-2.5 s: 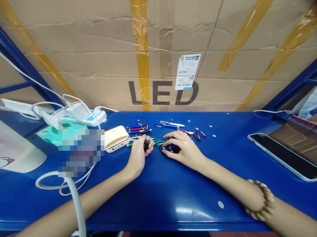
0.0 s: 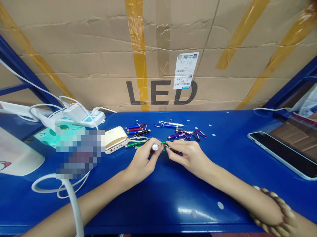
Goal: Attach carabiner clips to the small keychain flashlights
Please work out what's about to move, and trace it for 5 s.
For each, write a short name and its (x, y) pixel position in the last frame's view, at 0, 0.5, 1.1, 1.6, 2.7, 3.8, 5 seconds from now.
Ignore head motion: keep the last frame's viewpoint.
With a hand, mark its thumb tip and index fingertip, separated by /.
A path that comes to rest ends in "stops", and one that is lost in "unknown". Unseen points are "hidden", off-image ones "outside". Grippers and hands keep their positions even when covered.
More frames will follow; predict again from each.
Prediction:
green keychain flashlight: (154, 149) (149, 147) (151, 148) (149, 147) (152, 147) (157, 153) (160, 158)
left hand: (162, 147)/(158, 154) (168, 151)/(150, 153) (168, 152)/(151, 152) (166, 148)/(153, 151) (166, 149)/(157, 151) (165, 151)/(167, 153) (159, 156)/(161, 157)
right hand: (166, 149)/(164, 154) (168, 148)/(161, 146) (167, 151)/(161, 145) (166, 147)/(160, 141) (168, 146)/(164, 146) (167, 145)/(165, 147) (161, 157)/(168, 171)

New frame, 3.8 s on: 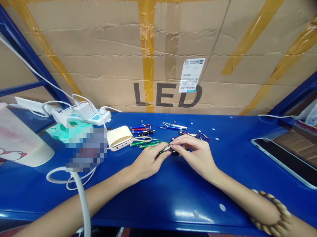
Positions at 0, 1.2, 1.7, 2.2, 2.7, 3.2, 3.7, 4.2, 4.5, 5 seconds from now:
green keychain flashlight: (161, 152) (165, 157) (165, 156) (166, 151) (165, 151) (168, 155) (169, 156) (168, 153) (168, 149) (167, 148)
left hand: (169, 151)/(172, 153) (163, 155)/(165, 157) (166, 156)/(168, 160) (169, 153)/(174, 150) (171, 151)/(174, 152) (171, 156)/(173, 162) (169, 158)/(173, 160) (167, 154)/(171, 153) (169, 152)/(174, 151) (168, 150)/(172, 149)
right hand: (172, 144)/(170, 147) (165, 157)/(172, 170) (165, 156)/(172, 168) (167, 151)/(175, 165) (174, 154)/(172, 152) (177, 154)/(175, 155) (175, 154)/(179, 161) (171, 152)/(175, 164) (173, 149)/(176, 159) (171, 149)/(173, 148)

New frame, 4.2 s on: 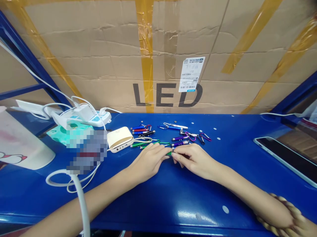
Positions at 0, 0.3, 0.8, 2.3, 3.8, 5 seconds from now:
green keychain flashlight: (169, 154) (168, 150) (167, 148) (156, 145) (163, 149) (169, 154)
left hand: (168, 155)/(171, 154) (169, 153)/(174, 151) (169, 151)/(173, 149) (164, 140)/(166, 143) (169, 149)/(174, 147) (170, 156)/(172, 156)
right hand: (172, 153)/(176, 165) (173, 150)/(177, 160) (172, 149)/(173, 149) (182, 134)/(177, 133) (173, 147)/(169, 144) (173, 156)/(174, 161)

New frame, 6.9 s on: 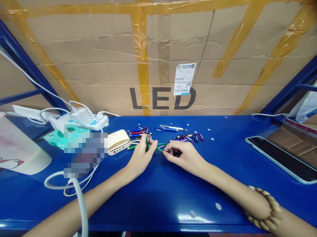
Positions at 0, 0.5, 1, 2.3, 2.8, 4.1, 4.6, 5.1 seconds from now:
green keychain flashlight: (148, 143) (151, 146) (152, 148) (152, 146) (149, 146) (161, 149) (160, 149) (157, 149)
green carabiner clip: (161, 149) (165, 152) (165, 153) (164, 149) (163, 148) (165, 143) stops
left hand: (157, 140)/(152, 144) (162, 144)/(154, 149) (163, 147)/(154, 152) (165, 144)/(157, 152) (159, 142)/(151, 148) (162, 150)/(163, 155) (163, 150)/(165, 153) (162, 148)/(164, 150)
right hand: (165, 153)/(164, 156) (164, 151)/(167, 156) (163, 156)/(162, 156) (166, 153)/(157, 137) (166, 151)/(159, 141) (169, 147)/(164, 143) (167, 147)/(165, 151) (168, 147)/(166, 150)

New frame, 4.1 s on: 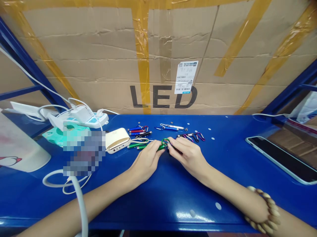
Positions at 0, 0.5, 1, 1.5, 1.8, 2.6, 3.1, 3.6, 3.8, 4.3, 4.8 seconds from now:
green keychain flashlight: (161, 147) (160, 148) (157, 148) (155, 149) (153, 145) (151, 144) (150, 146) (154, 149) stops
green carabiner clip: (166, 142) (166, 141) (166, 142) (165, 145) (166, 144) (161, 149) (165, 148) (165, 151) (166, 149) (166, 142) (167, 139)
left hand: (163, 149)/(163, 154) (163, 149)/(165, 152) (163, 147)/(165, 149) (163, 146)/(165, 148) (160, 141)/(162, 142) (159, 138)/(159, 146) (160, 142)/(154, 147) (162, 146)/(157, 150) (162, 147)/(157, 151) stops
right hand: (170, 146)/(165, 142) (168, 146)/(166, 149) (169, 146)/(166, 149) (166, 150)/(159, 142) (168, 146)/(163, 138) (168, 152)/(156, 150) (167, 151)/(163, 149) (165, 152)/(165, 152) (166, 151)/(165, 153) (169, 147)/(167, 152) (169, 143)/(166, 142)

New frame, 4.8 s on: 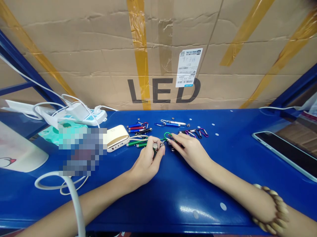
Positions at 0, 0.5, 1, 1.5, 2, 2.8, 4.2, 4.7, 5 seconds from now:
green keychain flashlight: (155, 150) (156, 149) (160, 153) (159, 157) (159, 164) (159, 157) (165, 148) (163, 149) (166, 154)
green carabiner clip: (168, 136) (167, 140) (166, 143) (165, 145) (164, 147) (164, 147) hidden hidden hidden
left hand: (163, 147)/(160, 149) (166, 149)/(160, 149) (164, 154)/(160, 157) (161, 156)/(158, 163) (166, 164)/(160, 171) (163, 158)/(161, 164) (167, 149)/(171, 151) (165, 151)/(171, 148) (165, 155)/(169, 154)
right hand: (170, 140)/(167, 139) (166, 145)/(165, 145) (168, 148)/(166, 150) (162, 157)/(163, 159) (166, 160)/(163, 163) (165, 155)/(160, 157) (180, 139)/(176, 146) (171, 145)/(171, 149) (171, 153)/(171, 158)

